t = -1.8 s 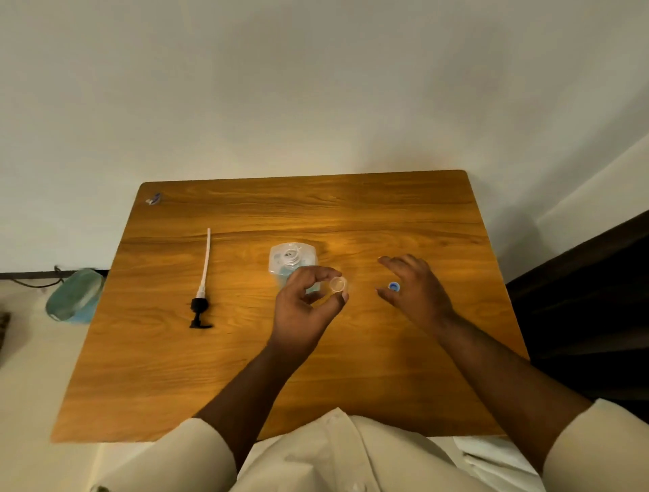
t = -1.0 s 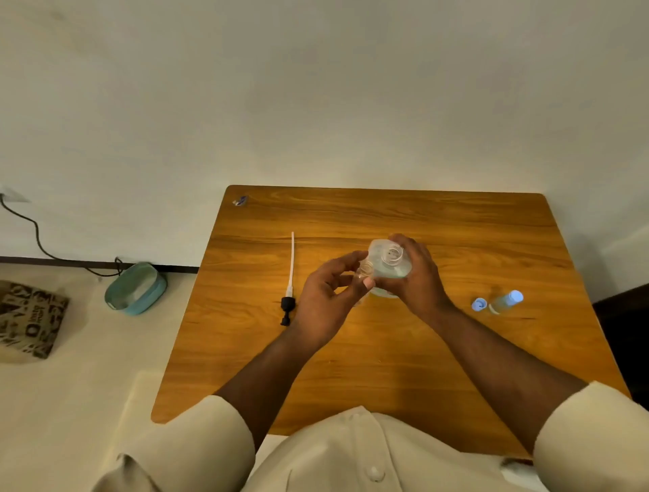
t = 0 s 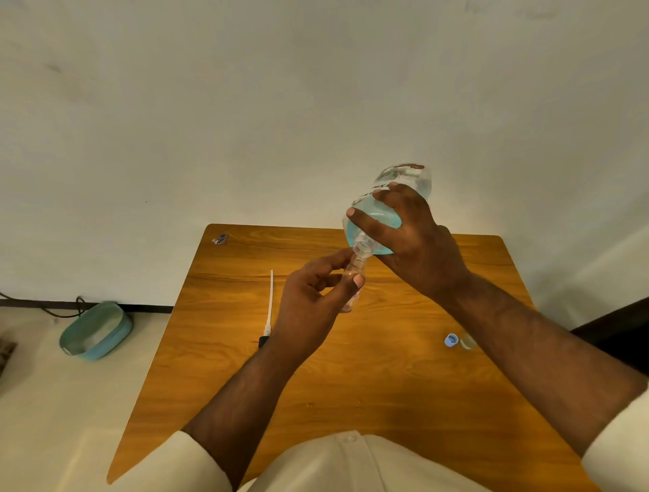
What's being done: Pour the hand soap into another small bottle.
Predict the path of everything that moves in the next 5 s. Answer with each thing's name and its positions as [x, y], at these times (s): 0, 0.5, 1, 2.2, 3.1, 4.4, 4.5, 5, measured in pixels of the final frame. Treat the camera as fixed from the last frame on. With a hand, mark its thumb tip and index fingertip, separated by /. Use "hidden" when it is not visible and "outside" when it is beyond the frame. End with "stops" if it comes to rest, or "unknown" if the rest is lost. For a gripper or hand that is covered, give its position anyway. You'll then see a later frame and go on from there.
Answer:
large clear hand soap bottle: [386, 208] [388, 200] [393, 191] stops
right hand: [377, 246]/[358, 204] [379, 239]/[358, 197] [385, 231]/[361, 192] stops

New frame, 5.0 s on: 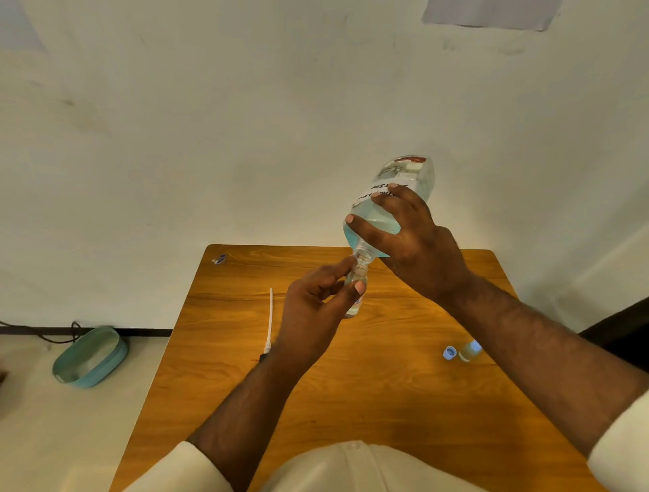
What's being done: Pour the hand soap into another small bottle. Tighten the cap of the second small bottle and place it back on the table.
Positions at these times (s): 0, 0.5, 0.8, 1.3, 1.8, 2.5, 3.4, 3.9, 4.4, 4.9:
large clear hand soap bottle: [388, 205] [388, 203] [387, 204] [373, 241] [365, 311] [367, 337] [364, 332] stops
small clear bottle: [355, 288] [355, 288] [353, 288] [353, 283] [355, 293] [372, 299] [431, 311] [449, 309] [464, 305] [465, 302]
small blue cap: [449, 353] [449, 353] [449, 353] [449, 353] [449, 353] [449, 353] [476, 319] [497, 292] [494, 287] [503, 286]
left hand: [362, 281]/[354, 250] [359, 280]/[353, 250] [359, 280]/[352, 251] [355, 276]/[350, 248] [359, 287]/[354, 267] [382, 295]/[376, 280] [453, 312]/[445, 298] [474, 311]/[470, 296] [491, 305]/[477, 280] [491, 302]/[476, 265]
right hand: [381, 244]/[358, 209] [383, 240]/[357, 207] [382, 241]/[356, 207] [358, 266]/[360, 210] [346, 323]/[353, 275] [352, 346]/[361, 307] [450, 364]/[434, 353] [494, 302]/[491, 279] [501, 294]/[483, 277] [514, 268]/[511, 270]

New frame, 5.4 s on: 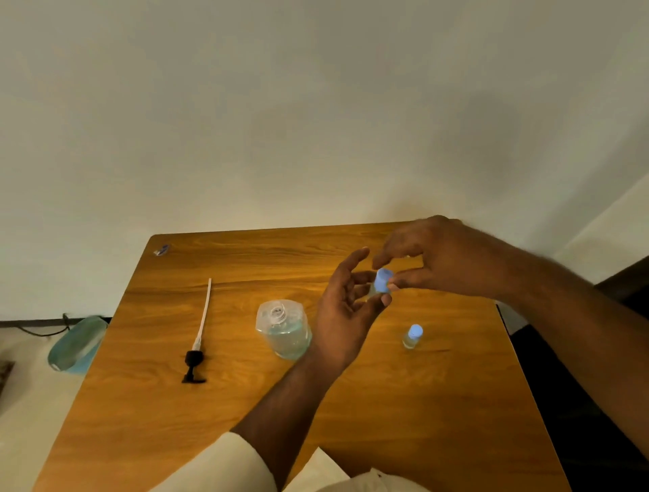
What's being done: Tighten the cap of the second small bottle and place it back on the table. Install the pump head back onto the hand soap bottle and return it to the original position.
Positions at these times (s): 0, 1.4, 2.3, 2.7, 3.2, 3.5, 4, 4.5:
small clear bottle: [378, 291] [386, 304] [388, 337] stops
small blue cap: [383, 279] [388, 282] [390, 329] stops
black pump head with white tube: [195, 352] [195, 352] [195, 352] [195, 352] [195, 352] [195, 349] [185, 309] [229, 185]
left hand: [388, 295]/[366, 249] [391, 306]/[371, 260] [352, 365]/[345, 332] [302, 398]/[298, 354] [158, 415]/[158, 380] [124, 422]/[127, 391] [173, 373]/[179, 347] [252, 325]/[249, 278]
right hand: [380, 279]/[369, 266] [376, 287]/[387, 279] [385, 339]/[381, 316] [333, 384]/[329, 353] [197, 386]/[187, 359] [177, 389]/[174, 365] [161, 330]/[152, 309] [154, 192]/[188, 174]

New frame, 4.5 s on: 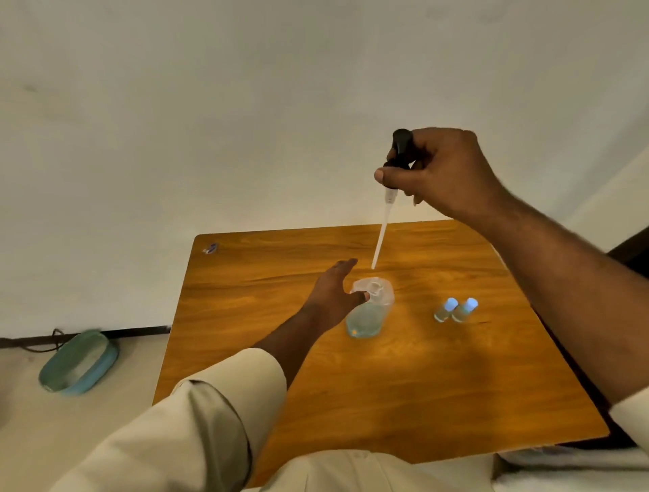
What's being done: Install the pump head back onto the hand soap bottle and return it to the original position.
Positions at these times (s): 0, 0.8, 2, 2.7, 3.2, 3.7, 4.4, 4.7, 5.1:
black pump head with white tube: [396, 170] [378, 280] hidden [375, 277] [376, 280] [377, 271] [378, 277] stops
left hand: [367, 295]/[353, 258] [371, 308]/[349, 267] [369, 308]/[349, 257] [372, 307]/[343, 255] [370, 310]/[355, 279] [370, 307]/[356, 288] [371, 309]/[357, 286] stops
right hand: [378, 169]/[387, 158] [381, 291]/[369, 277] [370, 293]/[360, 282] [376, 288]/[371, 272] [380, 298]/[377, 281] [359, 281]/[379, 287] [370, 293]/[379, 282] [365, 290]/[382, 286] [362, 287]/[372, 279]

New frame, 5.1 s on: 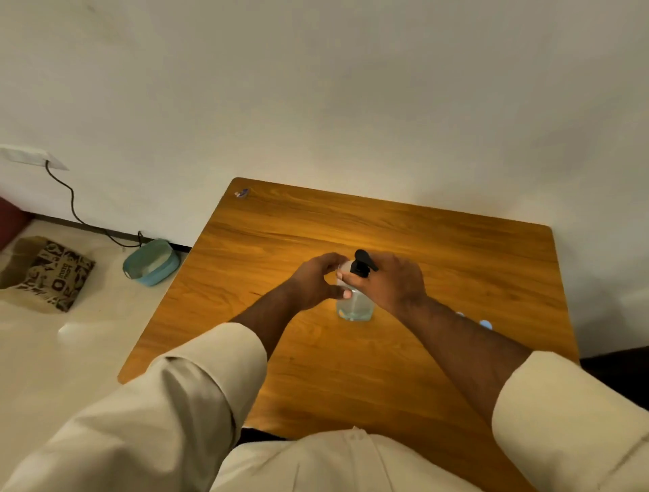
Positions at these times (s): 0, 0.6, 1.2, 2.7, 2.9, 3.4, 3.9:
large clear hand soap bottle: [356, 296] [346, 279] [253, 186] [251, 169] stops
small clear bottle: [460, 314] [460, 314] [460, 314] [460, 314] [460, 314] [450, 327] [457, 314]
black pump head with white tube: [361, 265] [345, 250] [244, 156] [239, 134] [239, 134] [239, 134] hidden
left hand: [349, 300]/[347, 266] [332, 290]/[324, 246] [235, 193]/[232, 172] [420, 318]/[421, 276] [461, 358]/[459, 313] [450, 344]/[452, 320] [458, 323]/[459, 322]
right hand: [339, 270]/[360, 264] [342, 290]/[337, 248] [241, 185]/[245, 160] [467, 300]/[460, 271] [526, 342]/[520, 313] [473, 354]/[478, 319] [470, 339]/[470, 322]

